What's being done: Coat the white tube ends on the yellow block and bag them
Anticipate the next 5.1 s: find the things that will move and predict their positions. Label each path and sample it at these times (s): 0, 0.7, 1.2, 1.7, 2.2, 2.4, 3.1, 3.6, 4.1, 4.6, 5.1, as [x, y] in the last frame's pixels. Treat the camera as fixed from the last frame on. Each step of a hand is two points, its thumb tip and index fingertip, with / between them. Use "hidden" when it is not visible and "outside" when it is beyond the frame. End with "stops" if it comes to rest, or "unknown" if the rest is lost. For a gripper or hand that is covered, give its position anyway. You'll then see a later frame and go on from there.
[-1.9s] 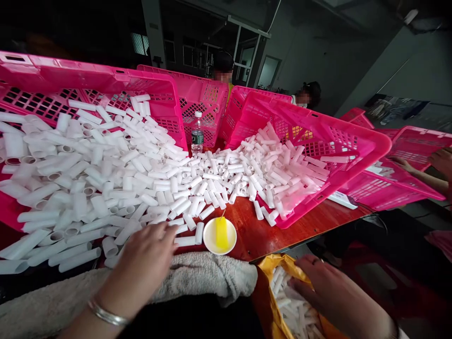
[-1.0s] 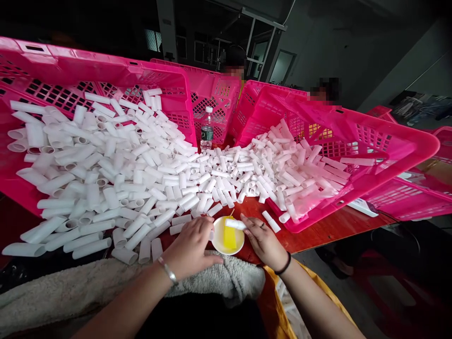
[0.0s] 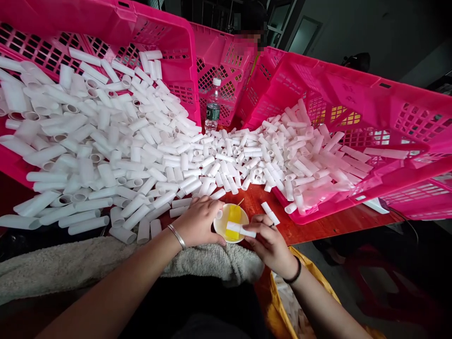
narrow white tube: [241, 230] [243, 234] [257, 307] hidden hidden hidden hidden hidden hidden hidden hidden
wide white tube: [218, 215] [216, 213] [250, 307] hidden hidden hidden hidden hidden hidden hidden hidden
narrow white tube: [270, 213] [270, 213] [270, 213] [281, 202] [271, 211] [255, 220] [244, 217] [244, 226] [246, 233] [241, 235] [252, 234]
wide white tube: [156, 229] [156, 229] [156, 229] [163, 231] [166, 231] [176, 225] [224, 223] [224, 218] [225, 219] [225, 217] [230, 228]
left hand: [225, 249]/[225, 209] [218, 225]/[224, 213] [264, 327]/[263, 308] [161, 233]/[172, 234] [157, 228]/[177, 228] [176, 229]/[183, 224] [229, 255]/[226, 217] [232, 253]/[229, 212] [233, 250]/[229, 213] [231, 250]/[228, 214] [225, 229]/[233, 221]
right hand: [248, 236]/[243, 227] [253, 243]/[249, 235] [264, 299]/[260, 307] [282, 208]/[280, 209] [272, 214]/[273, 209] [262, 225]/[253, 214] [252, 222]/[246, 213] [252, 233]/[245, 227] [251, 243]/[249, 232] [253, 246]/[247, 242] [261, 237]/[255, 233]

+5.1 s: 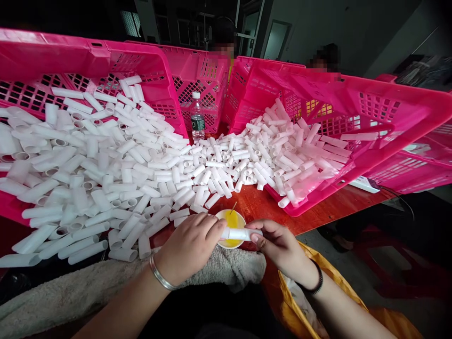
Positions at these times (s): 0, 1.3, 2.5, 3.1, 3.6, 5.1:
left hand: [219, 234]/[226, 226] [191, 234]/[198, 231] [226, 256]/[223, 218] [226, 254]/[221, 224] [212, 236]/[219, 232] [190, 200]/[204, 202]
right hand: [252, 236]/[247, 233] [287, 204]/[281, 205] [246, 230]/[240, 225] [250, 241]/[245, 234] [253, 239]/[252, 234] [236, 246]/[232, 238]

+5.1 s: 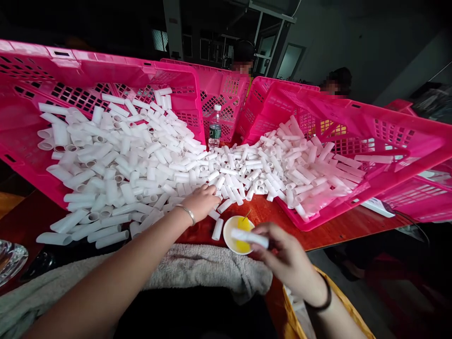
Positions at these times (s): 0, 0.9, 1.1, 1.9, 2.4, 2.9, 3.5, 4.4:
narrow white tube: [250, 238] [250, 233] [249, 236] [253, 243] [258, 240] [300, 318] hidden hidden
wide white tube: hidden [233, 226] [232, 226] [232, 227] [237, 236] [289, 324] hidden hidden
left hand: [206, 201]/[218, 205] [239, 262]/[238, 219] [239, 261]/[238, 220] [240, 261]/[238, 220] [233, 235]/[239, 229] outside/[291, 331] [239, 258]/[238, 213] [238, 262]/[237, 215]
right hand: [252, 248]/[248, 240] [260, 239]/[253, 233] [261, 244]/[253, 236] [262, 248]/[259, 242] [268, 243]/[266, 238] [310, 305]/[305, 318] [246, 218]/[245, 218] [249, 218]/[247, 223]

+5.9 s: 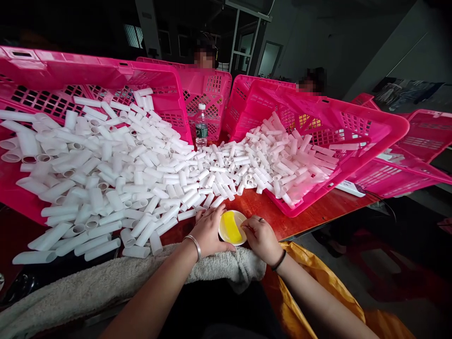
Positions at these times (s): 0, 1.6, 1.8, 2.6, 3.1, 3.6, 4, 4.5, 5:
wide white tube: hidden hidden [198, 222] [213, 238] [222, 222] stops
left hand: [234, 253]/[228, 206] [192, 216]/[196, 217] [198, 223]/[197, 215] [224, 255]/[217, 234] [232, 252]/[227, 217] stops

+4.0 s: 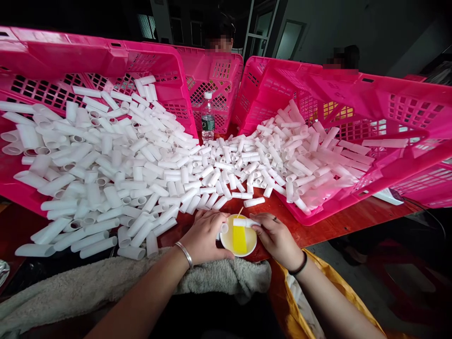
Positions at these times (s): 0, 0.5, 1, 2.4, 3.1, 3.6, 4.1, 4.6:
narrow white tube: [245, 223] [245, 225] [245, 225] [273, 228] [328, 317] hidden hidden hidden
wide white tube: [223, 228] [224, 228] [223, 228] [226, 225] [311, 321] hidden hidden hidden
narrow white tube: [254, 202] [254, 202] [254, 202] [254, 202] [254, 202] [266, 209] [245, 228] [244, 228]
wide white tube: [214, 228] [214, 228] [214, 228] [214, 228] [214, 228] [201, 228] [205, 238] [226, 228]
left hand: [234, 262]/[232, 221] [234, 263]/[231, 223] [233, 262]/[231, 224] [229, 232]/[233, 224] [239, 271]/[241, 250] [193, 235]/[208, 220] [197, 245]/[209, 238] [233, 263]/[230, 225]
right hand: [255, 226]/[248, 222] [254, 230]/[248, 223] [254, 227]/[250, 222] [279, 237]/[277, 228] [318, 300]/[318, 306] [258, 213]/[260, 209] [255, 233]/[246, 224] [257, 234]/[248, 227]

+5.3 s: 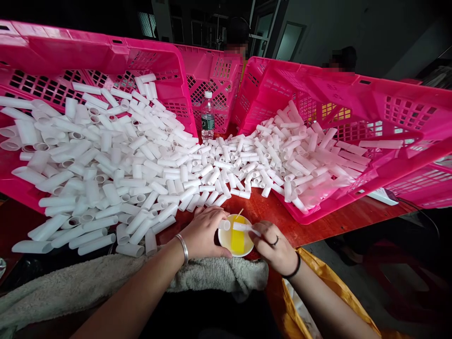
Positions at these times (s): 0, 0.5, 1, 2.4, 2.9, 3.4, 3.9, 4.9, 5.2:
narrow white tube: [244, 228] [263, 253] hidden hidden hidden hidden hidden hidden hidden
wide white tube: [225, 225] [241, 251] hidden hidden hidden hidden hidden hidden hidden
narrow white tube: [240, 194] [240, 194] [240, 194] [253, 230] [243, 229] [248, 231] [245, 231] hidden hidden
wide white tube: hidden hidden hidden [225, 229] [224, 229] [223, 229] [224, 228] [288, 332] hidden
left hand: [231, 259]/[228, 223] [240, 255]/[240, 248] [240, 252]/[241, 234] [235, 264]/[232, 226] [234, 262]/[232, 223] [234, 259]/[232, 222] [233, 263]/[232, 226] outside [226, 213]/[228, 201]
right hand: [257, 239]/[248, 235] [272, 253]/[263, 251] [315, 280]/[301, 274] [261, 237]/[260, 230] [256, 238]/[246, 233] [254, 239]/[249, 227] [258, 240]/[249, 236] [292, 316]/[293, 337] unknown

